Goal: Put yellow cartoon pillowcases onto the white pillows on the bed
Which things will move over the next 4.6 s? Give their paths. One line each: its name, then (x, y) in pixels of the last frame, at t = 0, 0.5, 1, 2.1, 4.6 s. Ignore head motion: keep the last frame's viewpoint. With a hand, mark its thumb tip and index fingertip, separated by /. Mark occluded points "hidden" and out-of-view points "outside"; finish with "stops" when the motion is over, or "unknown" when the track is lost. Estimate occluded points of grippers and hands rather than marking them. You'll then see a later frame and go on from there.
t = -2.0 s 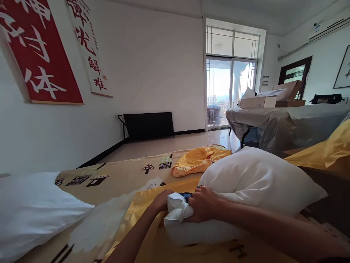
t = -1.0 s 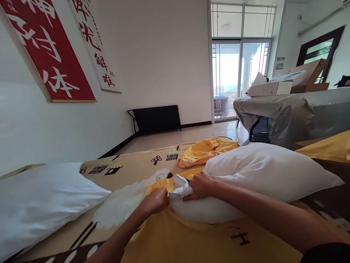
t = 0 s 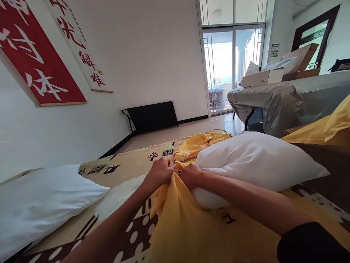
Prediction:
white pillow: (254, 162) (257, 168) (247, 184) (251, 178) (240, 163)
yellow cartoon pillowcase: (183, 223) (173, 213) (159, 199) (158, 184) (185, 189)
left hand: (173, 168)/(171, 175) (175, 171)/(170, 178) (175, 182)/(177, 173) (177, 164)/(181, 158) (155, 187)/(156, 189)
right hand: (179, 187)/(182, 182) (177, 194)/(173, 179) (196, 169)/(195, 158) (192, 150)/(193, 145) (200, 176)/(204, 177)

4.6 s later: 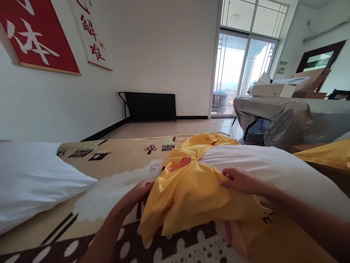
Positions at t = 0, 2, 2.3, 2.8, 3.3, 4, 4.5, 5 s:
white pillow: (273, 175) (263, 179) (264, 179) (264, 179) (261, 178) stops
yellow cartoon pillowcase: (200, 196) (191, 204) (193, 200) (195, 200) (192, 200) (201, 191) stops
left hand: (161, 187)/(161, 190) (160, 197)/(162, 194) (160, 200)/(166, 192) (157, 198)/(159, 197) (154, 195)/(159, 189) (162, 188)/(161, 186) (159, 180)/(161, 175) (165, 186)/(165, 178)
right hand: (221, 183)/(223, 184) (180, 191)/(182, 189) (186, 184)/(188, 185) (169, 188)/(168, 186) (155, 180)/(156, 179) (166, 200)/(167, 196) (165, 176)/(167, 181) (167, 174)/(165, 176)

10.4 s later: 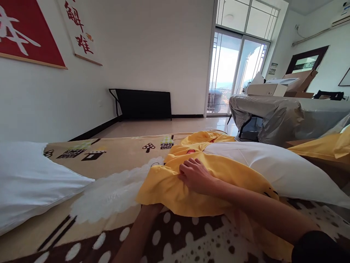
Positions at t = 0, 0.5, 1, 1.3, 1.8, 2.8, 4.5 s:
white pillow: (273, 168) (274, 170) (274, 170) (275, 171) (275, 170) (275, 168) (260, 155)
right hand: (179, 176)/(183, 176) (191, 172)/(192, 172) (189, 173)/(191, 174) (189, 173)/(190, 174) (192, 175)/(191, 175) (174, 150)/(171, 153) (196, 150)/(207, 152)

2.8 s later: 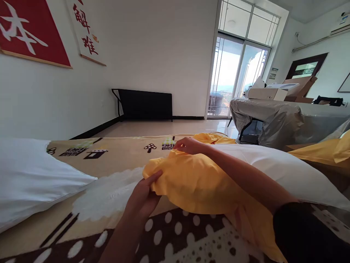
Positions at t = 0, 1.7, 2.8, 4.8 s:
white pillow: (276, 169) (261, 157) (258, 175) (279, 178)
yellow cartoon pillowcase: (208, 186) (208, 185) (190, 188) (210, 182)
right hand: (177, 150)/(174, 153) (198, 151)/(208, 153) (239, 214)/(233, 210) (222, 150)/(224, 152)

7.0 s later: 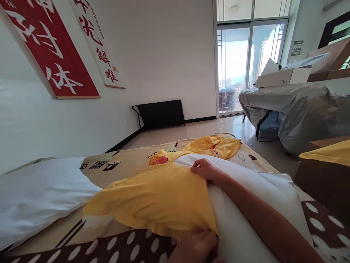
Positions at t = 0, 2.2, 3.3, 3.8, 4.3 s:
white pillow: (243, 210) (228, 169) (214, 192) (206, 200) (204, 198)
yellow cartoon pillowcase: (167, 201) hidden (107, 215) (108, 219) (99, 225)
right hand: (187, 172)/(192, 172) (207, 189)/(206, 187) (129, 154)/(150, 156) (139, 130)/(146, 130) (140, 148)/(146, 147)

